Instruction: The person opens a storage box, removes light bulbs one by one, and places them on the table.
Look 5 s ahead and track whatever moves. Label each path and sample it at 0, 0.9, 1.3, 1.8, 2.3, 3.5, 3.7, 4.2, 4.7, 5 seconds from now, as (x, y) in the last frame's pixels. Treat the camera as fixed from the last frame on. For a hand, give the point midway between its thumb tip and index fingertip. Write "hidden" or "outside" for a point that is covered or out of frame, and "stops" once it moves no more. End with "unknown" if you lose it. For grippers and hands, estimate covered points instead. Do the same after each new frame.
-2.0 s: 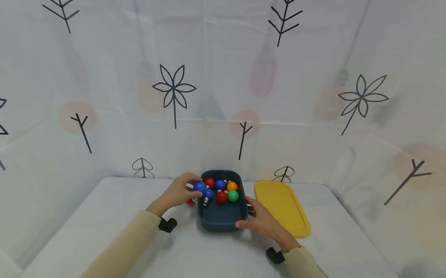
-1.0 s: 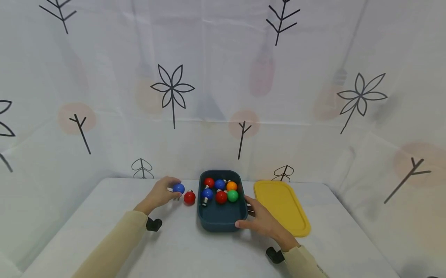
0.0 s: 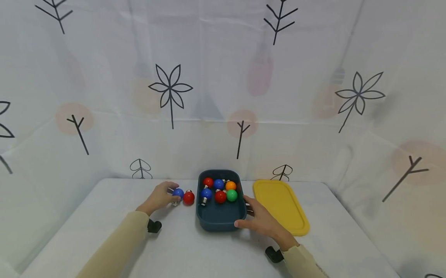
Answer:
blue light bulb: (178, 195) (177, 195) (168, 196) stops
left hand: (185, 193) (183, 193) (183, 192) (187, 189) (208, 191) (229, 195) (230, 195) (232, 200) (233, 206) (233, 206)

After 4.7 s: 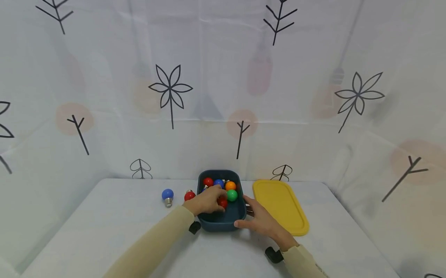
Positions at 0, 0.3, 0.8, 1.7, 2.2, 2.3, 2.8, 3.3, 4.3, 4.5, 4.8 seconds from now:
red light bulb: (222, 203) (222, 204) (222, 204) (217, 198) (201, 194) (197, 195) (178, 198) (161, 198) (165, 201) stops
left hand: (233, 206) (232, 206) (232, 207) (225, 200) (210, 196) (207, 197) (188, 199) (172, 199) (174, 203) stops

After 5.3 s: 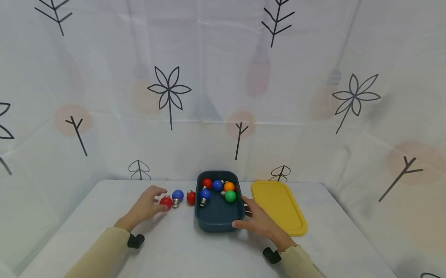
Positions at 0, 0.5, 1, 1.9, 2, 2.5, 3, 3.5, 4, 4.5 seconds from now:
blue light bulb: (205, 195) (205, 195) (205, 195) (205, 195) (205, 195) (214, 199) (218, 204) (218, 206) (218, 205) (218, 200)
left hand: (173, 200) (184, 196) (206, 196) (224, 196) (225, 196) (224, 201) (227, 206) (227, 208) (228, 207) (227, 202)

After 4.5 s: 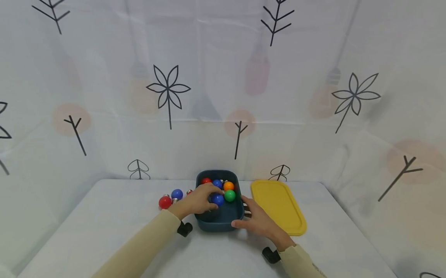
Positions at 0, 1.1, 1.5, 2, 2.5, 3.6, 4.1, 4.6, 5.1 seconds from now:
blue light bulb: (217, 200) (185, 189) (174, 190) (163, 193) (154, 195) stops
left hand: (226, 202) (194, 190) (182, 192) (171, 194) (163, 196) (163, 197) (162, 198) (163, 195) (178, 194)

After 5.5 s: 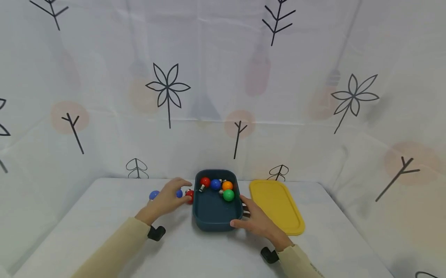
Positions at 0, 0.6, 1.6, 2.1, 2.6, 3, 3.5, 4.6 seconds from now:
green light bulb: (229, 195) (229, 195) (229, 195) (230, 195) (229, 197) (227, 199) (227, 198) (217, 189)
left hand: (197, 192) (219, 188) (236, 190) (240, 196) (238, 200) (237, 201) (237, 200) (227, 191)

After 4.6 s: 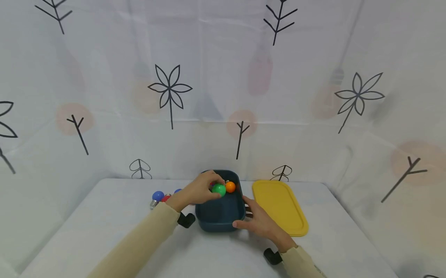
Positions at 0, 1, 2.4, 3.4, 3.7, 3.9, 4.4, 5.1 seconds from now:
green light bulb: (219, 190) (186, 201) (186, 214) stops
left hand: (229, 192) (195, 202) (194, 213) (192, 207) (196, 202) (202, 200) (213, 192) (227, 181)

